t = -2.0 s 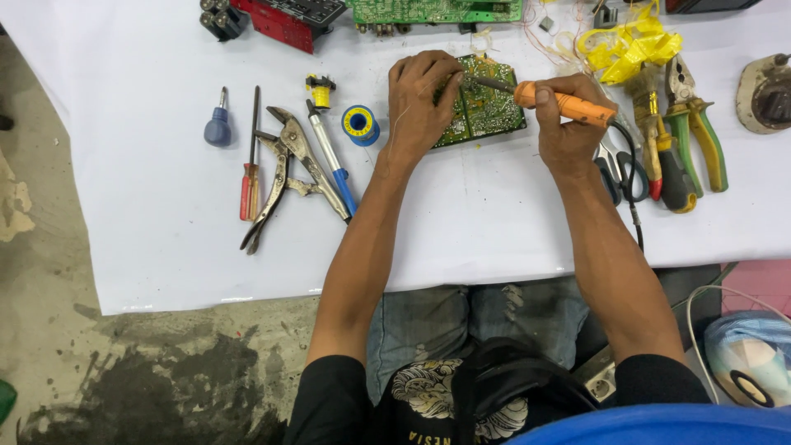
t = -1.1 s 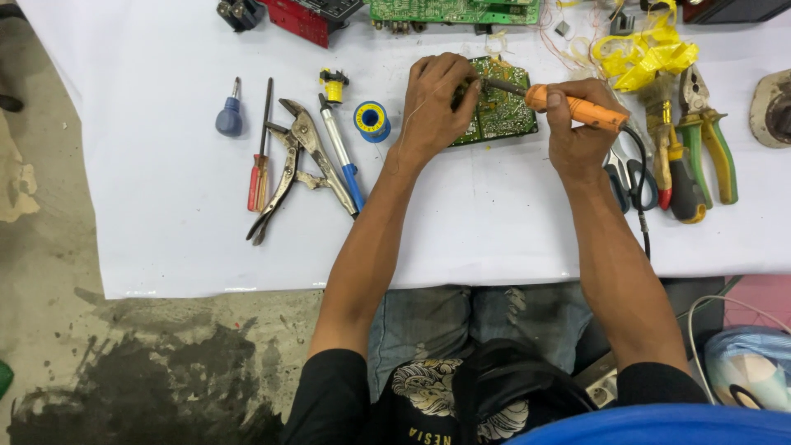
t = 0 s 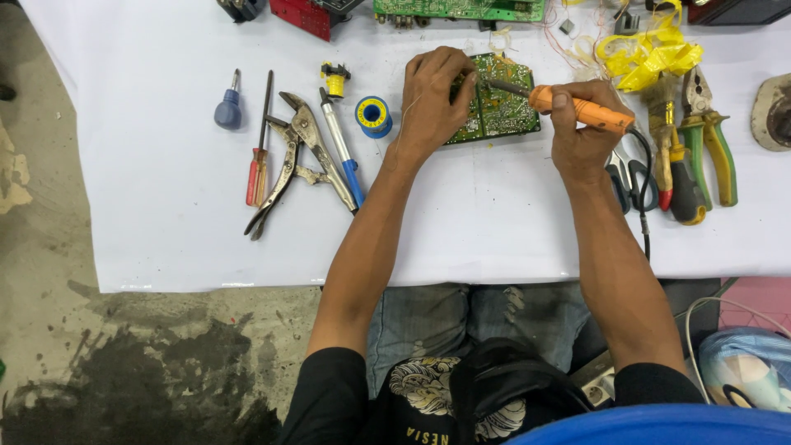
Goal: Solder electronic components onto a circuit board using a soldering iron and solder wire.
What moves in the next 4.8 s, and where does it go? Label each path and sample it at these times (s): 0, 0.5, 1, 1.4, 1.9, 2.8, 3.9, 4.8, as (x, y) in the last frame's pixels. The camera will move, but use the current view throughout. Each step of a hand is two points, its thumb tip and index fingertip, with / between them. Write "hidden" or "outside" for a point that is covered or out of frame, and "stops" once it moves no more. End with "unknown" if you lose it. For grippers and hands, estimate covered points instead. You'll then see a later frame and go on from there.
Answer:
orange-handled soldering iron: (571, 108) (574, 104) (569, 107) (573, 107) (568, 109) (562, 109) (546, 111) (548, 110)
thin strand of solder wire: (414, 101) (415, 100) (416, 102) (420, 106) (421, 107) (404, 98) (399, 99) (398, 103)
left hand: (470, 76)/(473, 75) (469, 77)/(470, 77) (472, 79)/(473, 77) (477, 77)/(475, 75) (480, 78)/(477, 72) (458, 76)/(458, 75) (447, 77)/(448, 78) (446, 79)/(446, 83)
right hand: (564, 91)/(560, 92) (564, 88)/(560, 89) (559, 90)/(555, 90) (568, 90)/(562, 89) (556, 93)/(553, 92) (552, 95)/(548, 92) (533, 100)/(531, 94) (534, 100)/(531, 96)

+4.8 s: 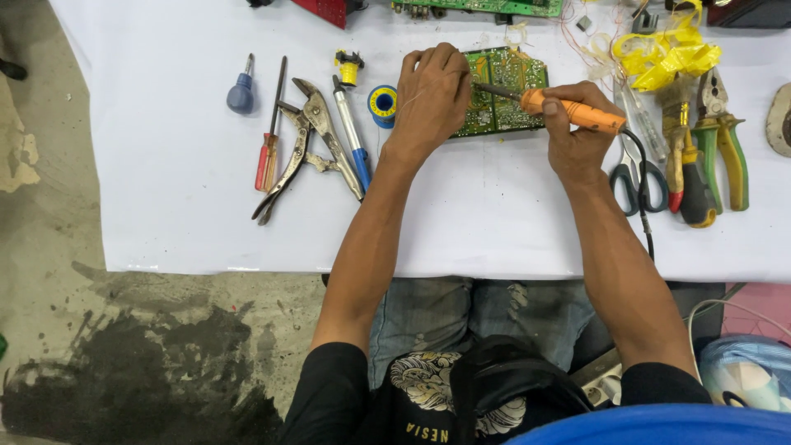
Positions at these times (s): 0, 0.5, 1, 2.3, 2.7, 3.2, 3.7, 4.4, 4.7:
orange-handled soldering iron: (565, 109) (574, 108) (575, 112) (583, 107) (599, 104) (583, 110) (574, 111) (579, 109) (584, 108)
left hand: (463, 74)/(462, 77) (469, 80)/(466, 81) (470, 88)/(469, 91) (480, 94)/(478, 95) (476, 86)/(473, 90) (473, 86)/(470, 91) (481, 84)/(478, 89) stops
right hand: (552, 98)/(548, 94) (566, 91)/(560, 93) (565, 97)/(557, 96) (574, 91)/(568, 92) (593, 86)/(586, 93) (575, 93)/(568, 93) (564, 97)/(556, 95) (566, 92)/(561, 92) (572, 90)/(568, 90)

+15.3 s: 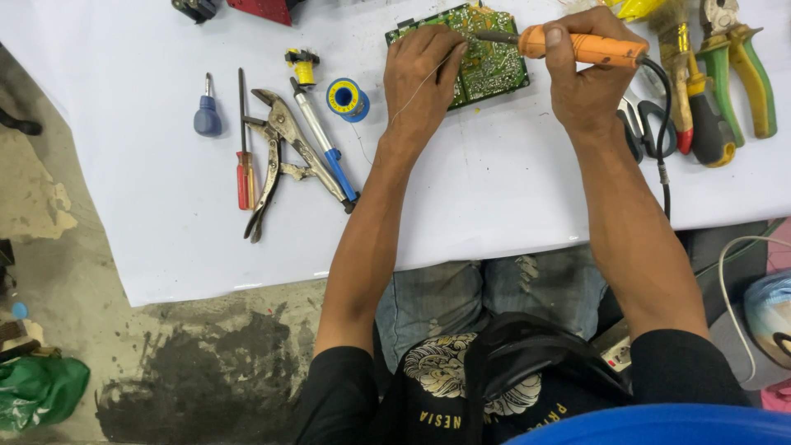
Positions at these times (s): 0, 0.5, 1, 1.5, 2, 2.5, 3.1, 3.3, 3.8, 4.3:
orange-handled soldering iron: (572, 47) (578, 48) (586, 42) (597, 43) (600, 44) (596, 55) (556, 89) (557, 94) (557, 103) (763, 121)
thin strand of solder wire: (414, 93) (416, 95) (419, 89) (419, 91) (418, 89) (418, 97) (423, 114) (426, 120) (431, 124) (414, 153)
left hand: (461, 46)/(462, 41) (461, 43)/(462, 39) (469, 45)/(469, 45) (476, 54)/(476, 55) (475, 58)/(475, 59) (470, 71)/(468, 69) (464, 71)/(462, 65) (464, 75)/(462, 71) (465, 82)/(465, 80) (439, 151)/(440, 148)
right hand: (556, 25)/(553, 32) (560, 26)/(557, 35) (572, 22)/(563, 27) (581, 20)/(574, 26) (586, 23)/(580, 36) (584, 34)/(576, 45) (550, 79)/(546, 74) (555, 84)/(552, 80) (554, 90)/(547, 90) outside/(762, 109)

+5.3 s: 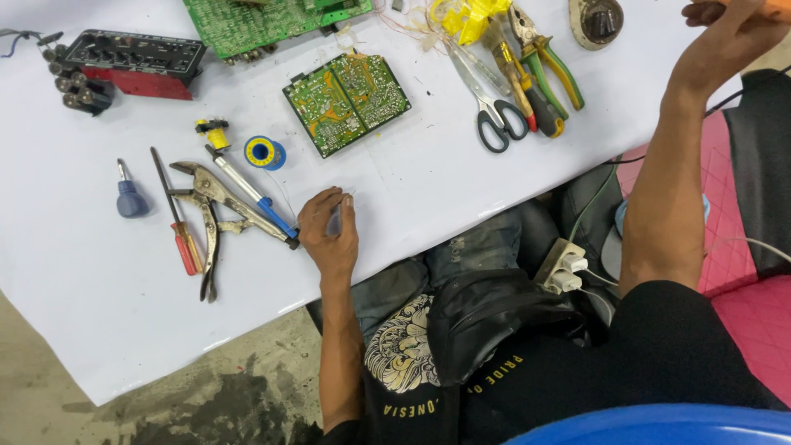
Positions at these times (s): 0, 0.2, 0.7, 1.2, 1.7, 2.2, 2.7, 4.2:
orange-handled soldering iron: (748, 5) outside hidden hidden hidden hidden hidden hidden
blue and yellow solder spool: (265, 153) (265, 153) (265, 153) (265, 153) (256, 148) (295, 174) (298, 174) (335, 174)
thin strand of solder wire: (321, 208) (322, 209) (320, 205) (325, 196) (301, 205) (376, 237) (353, 219) (365, 186)
left hand: (345, 197)/(345, 195) (346, 198)/(345, 194) (344, 191)/(343, 191) (352, 189)/(351, 186) (360, 204)/(352, 202) (301, 193)/(269, 171) (303, 199)/(277, 177) (328, 201)/(313, 169)
right hand: outside/(714, 8) outside unknown

